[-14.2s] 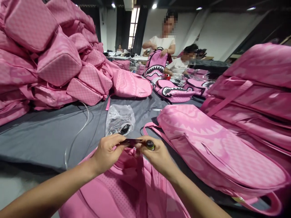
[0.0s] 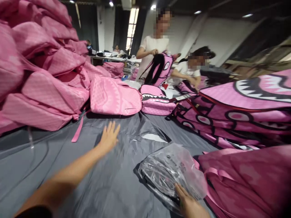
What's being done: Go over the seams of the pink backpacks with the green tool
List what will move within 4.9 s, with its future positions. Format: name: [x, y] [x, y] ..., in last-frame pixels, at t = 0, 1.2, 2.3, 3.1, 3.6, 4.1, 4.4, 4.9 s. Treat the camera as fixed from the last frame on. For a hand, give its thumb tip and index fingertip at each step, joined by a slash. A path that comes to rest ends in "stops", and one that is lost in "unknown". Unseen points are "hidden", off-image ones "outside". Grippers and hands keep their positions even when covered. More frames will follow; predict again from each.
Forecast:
clear plastic bag of tags: [172, 174] [153, 186] stops
left hand: [116, 124]/[112, 117] outside outside outside outside outside outside outside
right hand: [189, 201]/[173, 185] outside unknown

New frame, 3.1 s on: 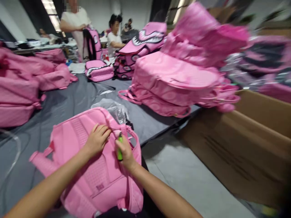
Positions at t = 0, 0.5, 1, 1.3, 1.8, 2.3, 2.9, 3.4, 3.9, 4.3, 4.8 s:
green pen-shaped tool: [120, 147] [122, 147] [126, 145] [127, 146] [124, 146] [121, 145] [120, 140] [120, 142] [121, 145] [117, 153] [118, 173]
pink backpack: [93, 163] [100, 150] [90, 146] [87, 147] [87, 147] [85, 146] [85, 145] [85, 144] [88, 152] [88, 178] [100, 170]
left hand: [107, 139]/[110, 135] [98, 122]/[91, 119] [107, 143]/[102, 143] [104, 145]/[103, 147] [102, 144]/[103, 147] [103, 143]/[102, 146] [102, 142]/[102, 147] [102, 143]/[101, 147] [100, 141]/[97, 140] [100, 159]/[91, 157] [101, 139]/[105, 130]
right hand: [115, 152]/[115, 142] [120, 148]/[117, 142] [115, 142]/[116, 142] [116, 144]/[117, 144] [113, 145]/[114, 144] [111, 145]/[112, 144] [110, 141]/[112, 141] [110, 143]/[111, 143] [111, 147]/[111, 145] [104, 156]/[98, 146] [110, 166]/[102, 161]

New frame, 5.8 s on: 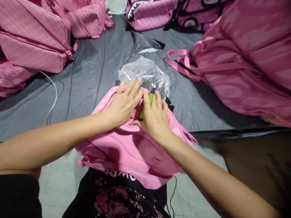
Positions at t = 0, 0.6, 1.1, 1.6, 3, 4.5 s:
green pen-shaped tool: [147, 104] [148, 104] [156, 121] [147, 120] [142, 124] [139, 120]
pink backpack: [132, 140] [136, 140] [133, 137] [132, 135] [130, 135] [140, 145]
left hand: [133, 111]/[144, 88] [131, 110]/[142, 90] [130, 106]/[142, 89] [130, 106]/[141, 89] [129, 104]/[141, 88] [108, 107]/[126, 86]
right hand: [133, 115]/[144, 91] [136, 113]/[143, 92] [150, 124]/[140, 114] [140, 122]/[136, 119] [137, 124]/[133, 120] [136, 121]/[128, 110]

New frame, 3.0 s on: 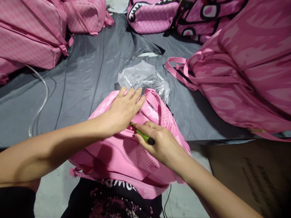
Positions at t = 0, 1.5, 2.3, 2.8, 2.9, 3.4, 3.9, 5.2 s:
green pen-shaped tool: [143, 135] [142, 134] [117, 97] [117, 94] [117, 95] [118, 120] [115, 126] [128, 131]
pink backpack: [130, 147] [140, 158] [130, 150] [127, 149] [126, 149] [125, 148] [127, 149] [130, 146]
left hand: [130, 111]/[144, 96] [107, 114]/[128, 93] [101, 113]/[114, 87] [100, 112]/[110, 85] [101, 112]/[110, 85] [102, 112]/[110, 86] [101, 110]/[110, 87] [114, 132]/[109, 118]
right hand: [139, 135]/[134, 130] [140, 134]/[131, 122] [111, 114]/[112, 94] [112, 111]/[112, 91] [117, 107]/[115, 92] [110, 121]/[107, 116] [109, 124]/[107, 117] [121, 129]/[118, 121]

